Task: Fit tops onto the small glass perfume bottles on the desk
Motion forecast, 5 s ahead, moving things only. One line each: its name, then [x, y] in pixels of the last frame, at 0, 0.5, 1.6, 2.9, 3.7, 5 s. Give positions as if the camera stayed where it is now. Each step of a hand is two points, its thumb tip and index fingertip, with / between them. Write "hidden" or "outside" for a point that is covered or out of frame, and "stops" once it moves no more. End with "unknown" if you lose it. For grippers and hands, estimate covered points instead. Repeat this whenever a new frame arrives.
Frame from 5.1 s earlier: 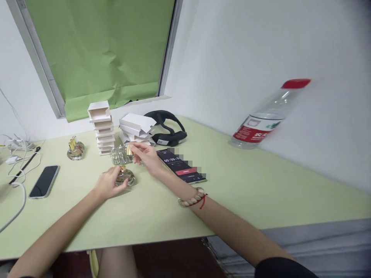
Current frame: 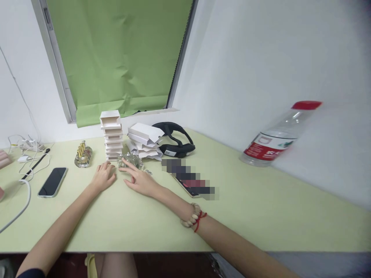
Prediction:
clear glass perfume bottle: hidden hidden [123, 168] [119, 173] [120, 176] [132, 181]
left hand: [114, 174]/[114, 168] [115, 176]/[119, 170] [117, 180]/[120, 177] [111, 172]/[113, 165] [109, 175]/[117, 169] [117, 175]/[117, 176]
right hand: [126, 181]/[119, 171] [126, 180]/[120, 171] [127, 178]/[123, 171] [128, 174]/[124, 168] [132, 169]/[132, 163] [150, 168]/[150, 169]

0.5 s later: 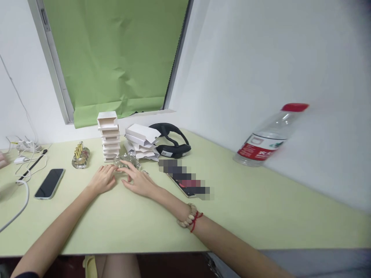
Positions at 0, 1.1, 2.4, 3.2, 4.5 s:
clear glass perfume bottle: hidden [120, 169] [117, 174] [118, 177] [129, 182]
left hand: [113, 177]/[117, 170] [115, 181]/[118, 178] [109, 173]/[111, 166] [107, 176]/[114, 170] [114, 176]/[115, 177]
right hand: [123, 181]/[117, 172] [124, 179]/[121, 172] [125, 175]/[122, 169] [130, 170]/[130, 164] [148, 169]/[147, 170]

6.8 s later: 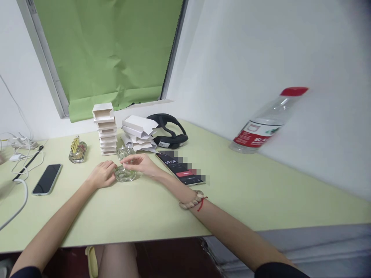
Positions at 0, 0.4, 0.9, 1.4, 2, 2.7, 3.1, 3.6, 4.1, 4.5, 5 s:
silver perfume cap: hidden hidden hidden hidden [136, 154] [144, 147] [132, 156] stops
left hand: [115, 174]/[115, 171] [116, 174]/[116, 170] [116, 175]/[115, 173] [115, 173]/[113, 172] [109, 170]/[110, 170] [119, 172]/[119, 158] [125, 174]/[122, 166] [123, 174]/[129, 161] [122, 173]/[126, 167] [124, 176]/[129, 164] [126, 179]/[130, 164]
right hand: [123, 167]/[121, 163] [126, 162]/[125, 158] [125, 168]/[123, 163] [124, 169]/[120, 160] [136, 155]/[136, 152] [142, 148]/[143, 142] [134, 157]/[129, 152] [132, 159]/[129, 154] stops

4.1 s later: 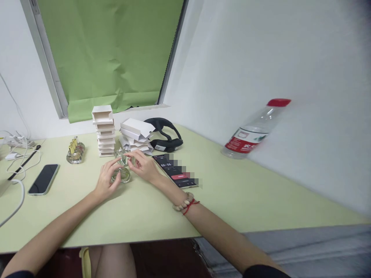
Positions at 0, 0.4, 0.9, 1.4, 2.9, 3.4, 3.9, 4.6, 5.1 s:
clear glass perfume bottle: [123, 175] [123, 175] [123, 175] [123, 175] [123, 175] [122, 174] [122, 172] [115, 172] [92, 165]
silver perfume cap: [126, 159] [127, 160] [128, 160] [127, 160] [123, 159] [122, 162] [121, 166] [110, 163] [86, 157]
left hand: [119, 174]/[123, 168] [121, 177]/[126, 165] [123, 180]/[128, 165] [121, 176]/[126, 166] [120, 173]/[120, 164] [120, 173]/[119, 161] [122, 176]/[119, 163] [112, 171]/[108, 156] [90, 160]/[91, 157]
right hand: [129, 162]/[125, 156] [128, 162]/[125, 157] [129, 162]/[126, 155] [128, 162]/[126, 156] [126, 160]/[121, 152] [125, 163]/[121, 156] [121, 174]/[117, 161] [113, 188]/[110, 159] [113, 189]/[107, 177]

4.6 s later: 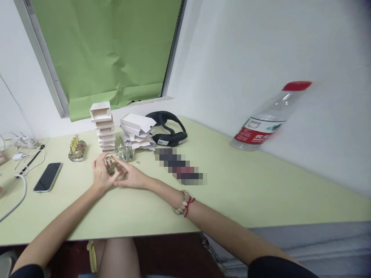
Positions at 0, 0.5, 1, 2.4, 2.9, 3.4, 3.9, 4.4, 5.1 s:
clear glass perfume bottle: [115, 169] [93, 163] [74, 157] stops
silver perfume cap: [110, 161] [87, 155] [70, 152] [73, 149] stops
clear glass perfume bottle: hidden [123, 155] [123, 155] [122, 157] [120, 160] [115, 163] stops
left hand: [113, 168]/[108, 153] [92, 158]/[91, 156] [78, 154]/[68, 149] [106, 162]/[105, 154] [108, 163]/[110, 156] [111, 167]/[111, 155] [108, 163]/[109, 156] [111, 165]/[108, 162] [111, 166]/[110, 160]
right hand: [114, 185]/[111, 157] [114, 186]/[108, 174] [115, 183]/[110, 174] [123, 162]/[118, 149] [123, 167]/[118, 150] [132, 154]/[129, 146] [126, 158]/[122, 151] [133, 161]/[133, 154] [131, 164]/[130, 160]

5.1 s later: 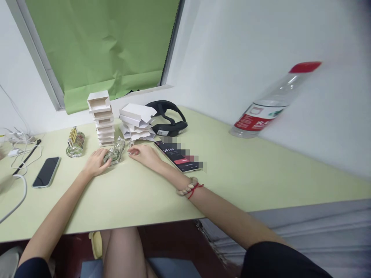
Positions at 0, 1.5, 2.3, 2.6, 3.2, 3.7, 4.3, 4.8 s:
clear glass perfume bottle: [112, 156] [125, 165] stops
small spray nozzle: [130, 147] [122, 154] [121, 153] [121, 154] [121, 154] [121, 154] [121, 154] hidden
silver perfume cap: hidden hidden hidden hidden hidden hidden [131, 147] [123, 149]
left hand: [111, 159]/[109, 153] [121, 167]/[115, 163] stops
right hand: [131, 156]/[129, 152] [121, 158]/[120, 153] [122, 153]/[119, 152] [122, 154]/[119, 153] [132, 151]/[127, 141] [132, 154]/[126, 144] [133, 150]/[128, 143] [124, 151]/[119, 144]

